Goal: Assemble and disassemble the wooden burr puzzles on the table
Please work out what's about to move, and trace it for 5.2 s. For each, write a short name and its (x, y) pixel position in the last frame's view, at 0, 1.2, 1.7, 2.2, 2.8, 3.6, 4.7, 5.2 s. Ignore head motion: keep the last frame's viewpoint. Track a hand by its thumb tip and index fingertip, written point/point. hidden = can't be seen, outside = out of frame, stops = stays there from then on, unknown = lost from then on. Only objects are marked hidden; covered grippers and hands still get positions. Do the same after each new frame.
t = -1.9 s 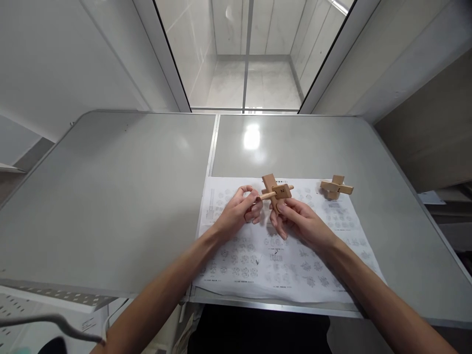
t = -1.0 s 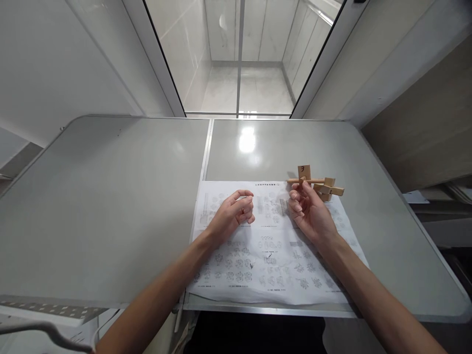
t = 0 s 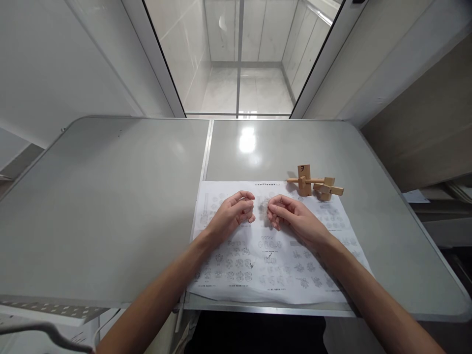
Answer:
light wooden block with wide notch: (327, 188) (327, 188) (327, 188) (327, 188) (327, 188) (328, 185) (272, 211) (263, 209)
light wooden C-shaped block: (331, 191) (331, 191) (331, 191) (331, 191) (331, 191) (331, 188) (277, 216) (263, 208)
light wooden notched key block: (324, 193) (324, 193) (324, 193) (324, 193) (324, 193) (325, 189) (274, 217) (261, 207)
left hand: (257, 203)/(253, 200) (256, 206)/(254, 201) (255, 206)/(254, 201) (254, 206)/(254, 202) (254, 205)/(254, 201) (255, 205)/(253, 201) (267, 216)/(273, 204) (268, 220)/(271, 198)
right hand: (269, 204)/(268, 211) (268, 205)/(268, 211) (269, 205)/(269, 211) (272, 200)/(278, 216) (330, 181)/(329, 206) (331, 181)/(331, 192) (267, 225)/(287, 241) (261, 221)/(274, 236)

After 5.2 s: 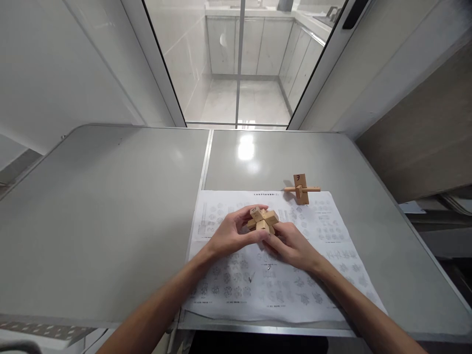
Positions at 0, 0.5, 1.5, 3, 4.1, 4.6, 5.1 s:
light wooden block with wide notch: (263, 221) (265, 221) (262, 226) (259, 224) (258, 226) (268, 244) (227, 201)
light wooden C-shaped block: (263, 220) (263, 219) (262, 223) (255, 221) (257, 221) (279, 223) (291, 211)
light wooden notched key block: (260, 219) (261, 216) (262, 222) (256, 218) (251, 226) (277, 226) (285, 211)
left hand: (268, 233)/(270, 209) (271, 237)/(266, 205) (271, 247)/(267, 206) (266, 243)/(261, 207) (268, 246)/(262, 240) (278, 275)/(267, 250) (232, 205)/(224, 190)
right hand: (260, 233)/(274, 249) (265, 229)/(263, 226) (269, 230)/(262, 233) (263, 229)/(262, 234) (271, 226)/(261, 212) (275, 220)/(269, 222) (295, 199)/(280, 204)

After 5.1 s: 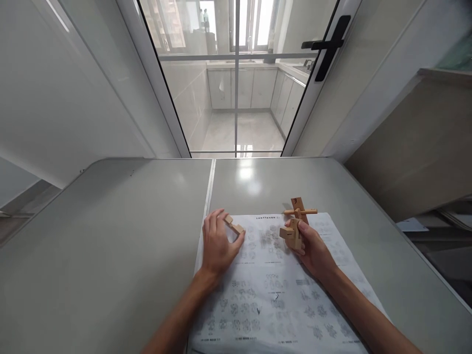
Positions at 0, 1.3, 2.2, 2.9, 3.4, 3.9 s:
light wooden block with wide notch: (234, 225) (223, 222) stops
light wooden C-shaped block: (294, 234) (270, 250) (281, 274) (256, 269) (234, 296) (245, 255)
light wooden notched key block: (288, 234) (262, 250) (280, 269) (258, 273) (235, 300) (231, 280)
left hand: (239, 230)/(231, 215) (264, 244)/(252, 261) (273, 249)/(270, 279) (252, 248)/(244, 283) (227, 273)/(220, 314) (225, 271)/(219, 299)
right hand: (297, 222)/(284, 227) (271, 244)/(265, 249) (295, 273)/(279, 267) (270, 270)/(264, 270) (250, 303)/(229, 297) (260, 270)/(249, 260)

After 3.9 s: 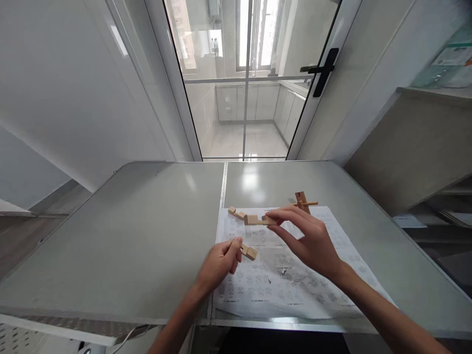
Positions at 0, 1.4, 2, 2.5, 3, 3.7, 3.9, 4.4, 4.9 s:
dark wooden puzzle slat marked 3: (302, 203) (302, 203) (302, 203) (300, 199) (282, 247) (275, 254) stops
dark wooden puzzle slat with closed slot: (304, 204) (304, 204) (304, 204) (301, 202) (283, 245) (275, 252) (274, 251) (273, 250) (274, 254)
dark wooden puzzle slat with side notch: (301, 205) (301, 205) (301, 205) (298, 202) (283, 242) (275, 252) (274, 251) (276, 251) (278, 256)
light wooden C-shaped block: (260, 220) (233, 218) stops
light wooden notched key block: (246, 251) (224, 214) stops
left hand: (243, 238)/(238, 262) (220, 217)/(215, 230) (218, 215)/(212, 230) (231, 215)/(226, 230) (282, 254)/(274, 224) (286, 281)/(280, 235) (285, 279)/(278, 234) (282, 275)/(278, 232) (283, 274)/(280, 233)
right hand: (272, 227)/(264, 219) (264, 233)/(258, 227) (306, 211)/(300, 213) (295, 197)/(297, 207) (295, 243)/(307, 266) (289, 245)/(296, 267) (288, 242)/(293, 264) (286, 239)/(285, 253) (287, 245)/(282, 251)

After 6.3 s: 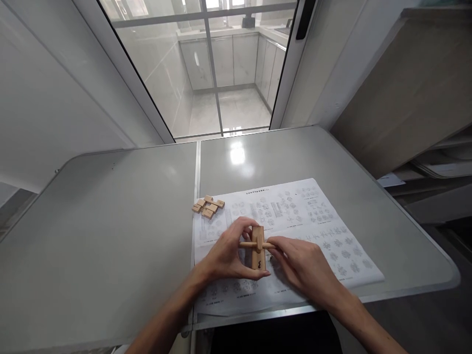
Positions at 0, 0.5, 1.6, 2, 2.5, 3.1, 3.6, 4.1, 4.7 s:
dark wooden puzzle slat marked 3: (258, 248) (259, 248) (256, 251) (254, 248) (256, 249) (257, 251) (260, 254) (260, 257) (254, 257)
dark wooden puzzle slat with closed slot: (258, 245) (259, 244) (256, 241) (253, 239) (256, 240) (258, 242) (259, 243) (262, 233) (263, 229)
dark wooden puzzle slat with side notch: (260, 243) (261, 242) (253, 239) (268, 236) (283, 232) (279, 236) stops
left hand: (269, 278)/(261, 229) (271, 277)/(259, 229) (269, 285)/(257, 228) (266, 281)/(254, 225) (268, 281)/(256, 227) (270, 282)/(258, 229) (273, 289)/(261, 234) (272, 289)/(265, 233) (259, 248)/(272, 226)
right hand: (272, 249)/(266, 253) (275, 249)/(265, 251) (262, 252)/(254, 245) (272, 249)/(266, 239) (295, 244)/(292, 235) (291, 245)/(287, 232) (274, 247)/(267, 246) (273, 235)/(267, 235) (270, 233)/(267, 232)

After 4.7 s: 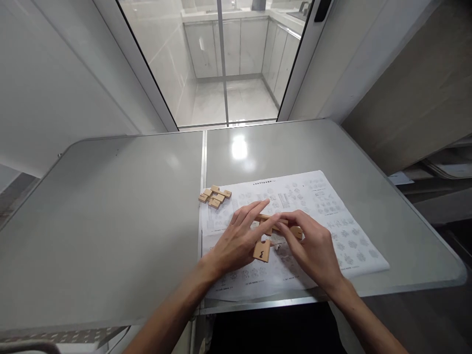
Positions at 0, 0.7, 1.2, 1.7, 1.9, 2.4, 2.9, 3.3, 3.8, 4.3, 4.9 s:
dark wooden puzzle slat marked 3: (263, 246) (259, 242) (263, 244) (265, 228) (275, 232) (286, 249) (287, 248) (297, 246) (283, 236) (237, 229) (218, 231)
dark wooden puzzle slat with closed slot: (273, 219) (286, 215) (288, 220) (289, 220) (289, 221) (290, 219) (290, 221) (299, 225) (287, 226) (240, 218) (226, 218)
dark wooden puzzle slat with side notch: (287, 230) (287, 230) (287, 230) (287, 230) (287, 230) (287, 230) (290, 235) (298, 237) (286, 231) (238, 224) (221, 224)
left hand: (266, 238)/(283, 216) (269, 237)/(274, 244) (270, 236)/(257, 253) (266, 232)/(263, 244) (277, 237)/(275, 237) (293, 250)/(282, 249) (296, 251)/(286, 241) (314, 258)/(316, 223) (289, 234)/(291, 225) (245, 224)/(246, 216) (228, 226)/(230, 217)
right hand: (280, 223)/(276, 222) (295, 217)/(295, 217) (301, 224)/(296, 221) (300, 226)/(295, 223) (301, 226)/(295, 223) (301, 226)/(295, 222) (301, 225)/(294, 223) (306, 224)/(296, 225) (305, 223)/(299, 220) (304, 224)/(297, 223) (304, 225)/(297, 224)

